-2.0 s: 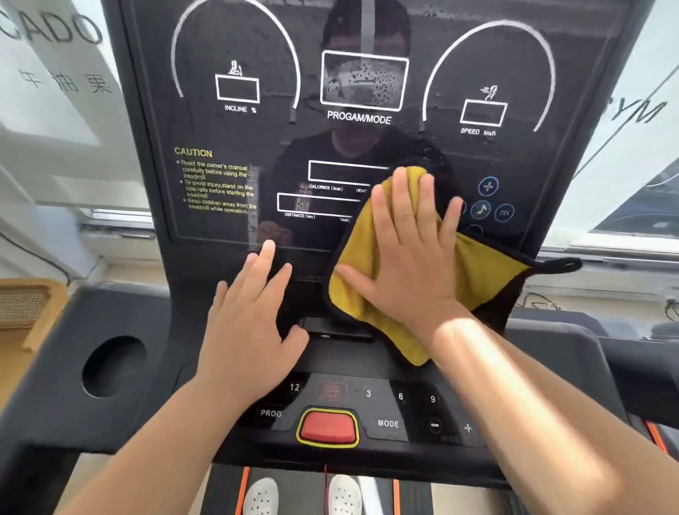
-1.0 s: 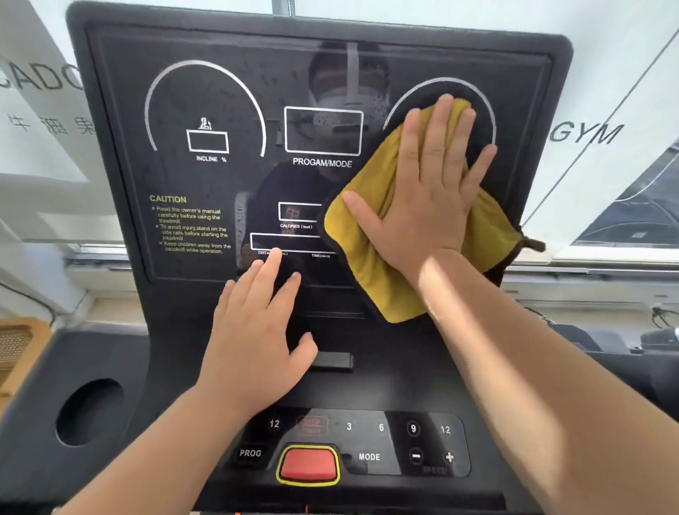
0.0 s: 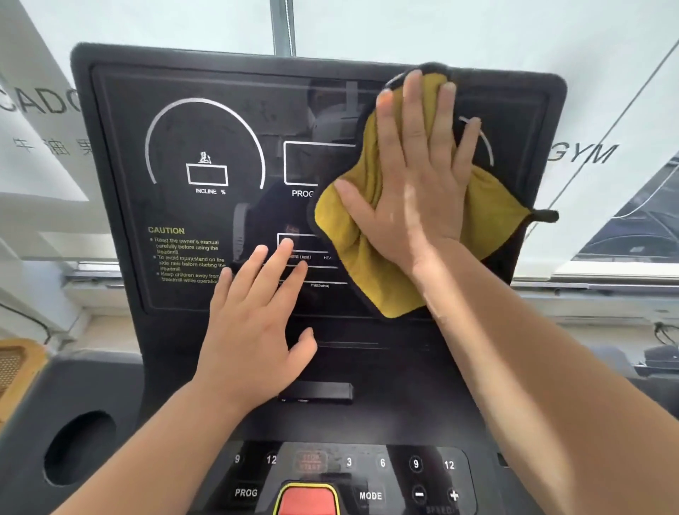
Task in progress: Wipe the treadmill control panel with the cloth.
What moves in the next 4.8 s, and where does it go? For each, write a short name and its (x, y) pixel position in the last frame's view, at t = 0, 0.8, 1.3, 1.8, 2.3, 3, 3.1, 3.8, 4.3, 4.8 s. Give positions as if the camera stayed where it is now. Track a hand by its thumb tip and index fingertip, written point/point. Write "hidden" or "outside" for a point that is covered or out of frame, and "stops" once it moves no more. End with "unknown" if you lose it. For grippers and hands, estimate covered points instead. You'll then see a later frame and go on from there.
yellow and gray cleaning cloth: (416, 196) (431, 181) (469, 241) (382, 242) (445, 191) (461, 184) (421, 175) (453, 182) (283, 168) (276, 186)
left hand: (306, 331)/(297, 270) (305, 332)/(293, 276) (295, 332)/(279, 271) (294, 332)/(280, 272) (291, 335)/(280, 275) (287, 334)/(280, 275) (288, 335)/(280, 276) (263, 327)/(256, 261) (184, 328)/(123, 264) (163, 323)/(115, 255)
right hand: (343, 172)/(394, 93) (362, 153)/(422, 69) (408, 211)/(489, 139) (313, 236)/(320, 162) (385, 142)/(472, 75) (398, 139)/(493, 70) (348, 137)/(434, 57) (400, 122)/(515, 72) (208, 133)/(284, 45) (212, 170)/(245, 75)

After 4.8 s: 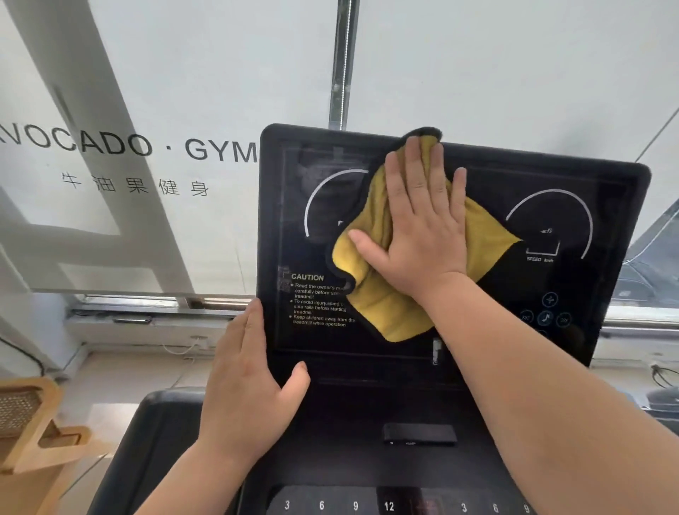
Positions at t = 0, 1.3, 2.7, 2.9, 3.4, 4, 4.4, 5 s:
yellow and gray cleaning cloth: (416, 242) (395, 223) (357, 269) (348, 260) (319, 368) (326, 349) (326, 436) (343, 398)
left hand: (301, 364)/(258, 298) (246, 400)/(256, 322) (245, 431)/(261, 344) (239, 438)/(259, 352) (245, 451)/(260, 373) (256, 385)/(230, 346) (309, 370)/(315, 362) (301, 315)/(314, 312)
right hand: (355, 225)/(400, 153) (334, 190)/(398, 126) (303, 286)/(292, 213) (286, 262)/(303, 185) (280, 388)/(254, 332) (282, 352)/(281, 285) (329, 384)/(319, 339) (351, 343)/(359, 349)

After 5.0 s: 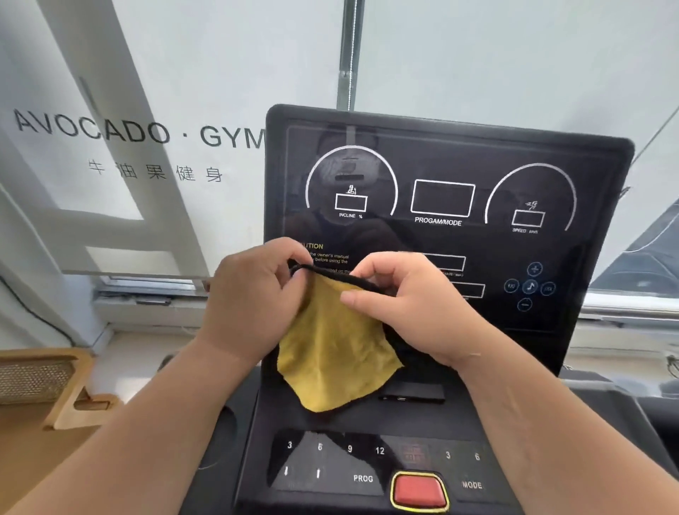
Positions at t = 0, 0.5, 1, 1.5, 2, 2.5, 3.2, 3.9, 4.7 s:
yellow and gray cleaning cloth: (334, 340) (397, 361) (445, 236) (435, 210) (359, 203) (364, 190) (425, 199) (556, 216) (543, 293)
left hand: (300, 272)/(312, 268) (404, 302)/(389, 296) (405, 244)/(399, 233) (297, 266)/(273, 207) (276, 267)/(271, 205) (257, 269)/(262, 210) (365, 289)/(350, 231) (421, 310)/(398, 258) (405, 386)/(393, 341)
right hand: (341, 293)/(348, 298) (399, 305)/(400, 303) (436, 219)/(466, 185) (396, 189)/(453, 145) (303, 206)/(320, 144) (318, 167)/(362, 115) (374, 192)/(399, 134) (517, 191)/(575, 148) (498, 277)/(543, 236)

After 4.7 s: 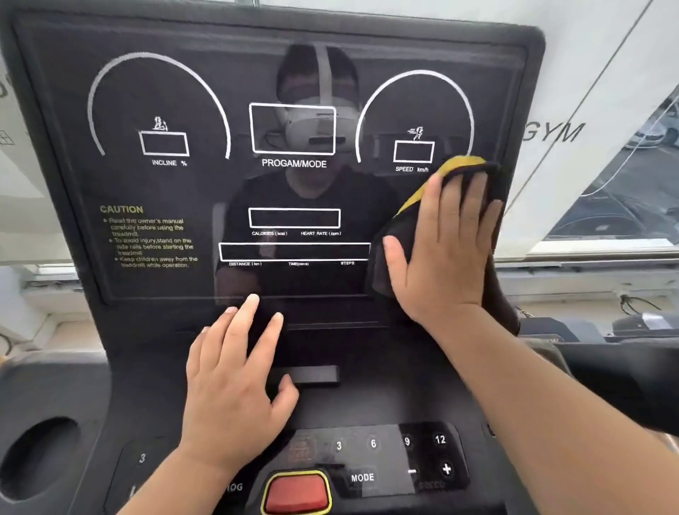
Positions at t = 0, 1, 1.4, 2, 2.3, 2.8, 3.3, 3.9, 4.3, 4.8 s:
yellow and gray cleaning cloth: (443, 250) (314, 311) (475, 331) (417, 432) (477, 436) (457, 427) (439, 408) (404, 410) (420, 458) (252, 477)
left hand: (281, 376)/(271, 322) (256, 380)/(241, 335) (282, 394)/(277, 347) (278, 421)/(271, 383) (251, 424)/(239, 392) (242, 433)/(234, 403) (243, 433)/(235, 397) (239, 424)/(230, 393) (183, 434)/(186, 401) (105, 465)/(119, 429)
right hand: (392, 233)/(442, 176) (255, 317)/(250, 256) (433, 335)/(459, 279) (355, 470)/(342, 399) (389, 426)/(417, 362) (378, 425)/(407, 355) (359, 421)/(372, 354) (339, 440)/(344, 363) (343, 459)/(379, 378) outside/(200, 416)

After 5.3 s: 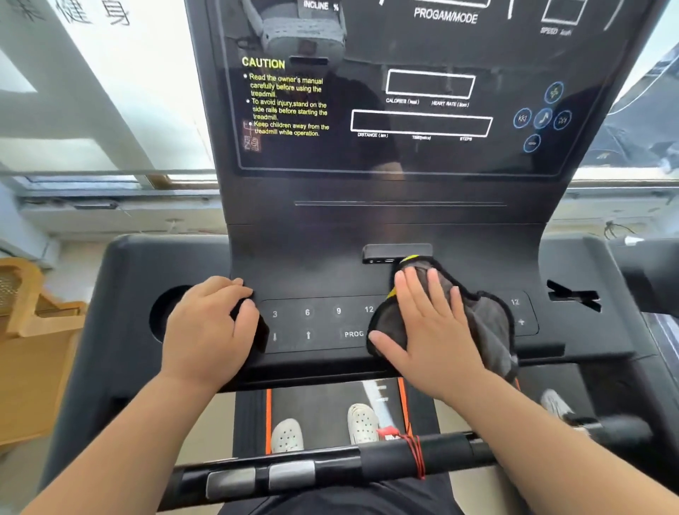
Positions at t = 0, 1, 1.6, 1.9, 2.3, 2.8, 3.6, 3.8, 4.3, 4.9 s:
yellow and gray cleaning cloth: (446, 321) (296, 308) (288, 300) (334, 277) (291, 191) (293, 230) (400, 218) (435, 219) (508, 265) (506, 294)
left hand: (244, 299)/(250, 297) (196, 323)/(207, 297) (188, 337)/(202, 335) (206, 313)/(221, 292) (214, 279)/(224, 243) (216, 278)/(217, 242) (316, 280)/(311, 245) (351, 276)/(346, 241) (389, 297)/(376, 262) (411, 327)/(394, 301)
right hand: (374, 333)/(397, 276) (231, 336)/(223, 278) (224, 329)/(221, 269) (279, 308)/(270, 252) (243, 183)/(276, 103) (260, 237)/(241, 174) (380, 226)/(384, 171) (416, 224)/(420, 172) (484, 280)/(498, 219) (487, 301)/(496, 253)

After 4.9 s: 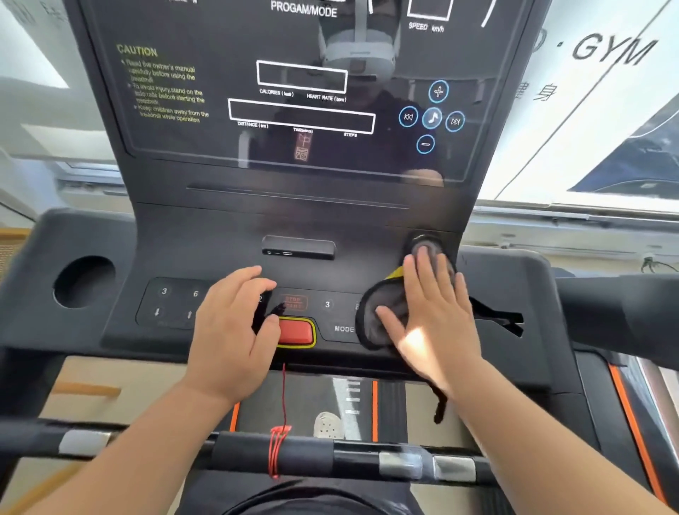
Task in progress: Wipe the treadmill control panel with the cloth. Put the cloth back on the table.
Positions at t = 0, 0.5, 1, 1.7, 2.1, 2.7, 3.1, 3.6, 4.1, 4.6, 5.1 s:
yellow and gray cleaning cloth: (408, 303) (324, 348) (68, 402) outside outside hidden hidden hidden hidden hidden outside
left hand: (269, 316)/(271, 291) (235, 346)/(238, 319) (55, 396)/(55, 386) outside outside unknown
right hand: (382, 306)/(410, 259) (325, 342)/(323, 319) (41, 379)/(36, 334) outside outside unknown

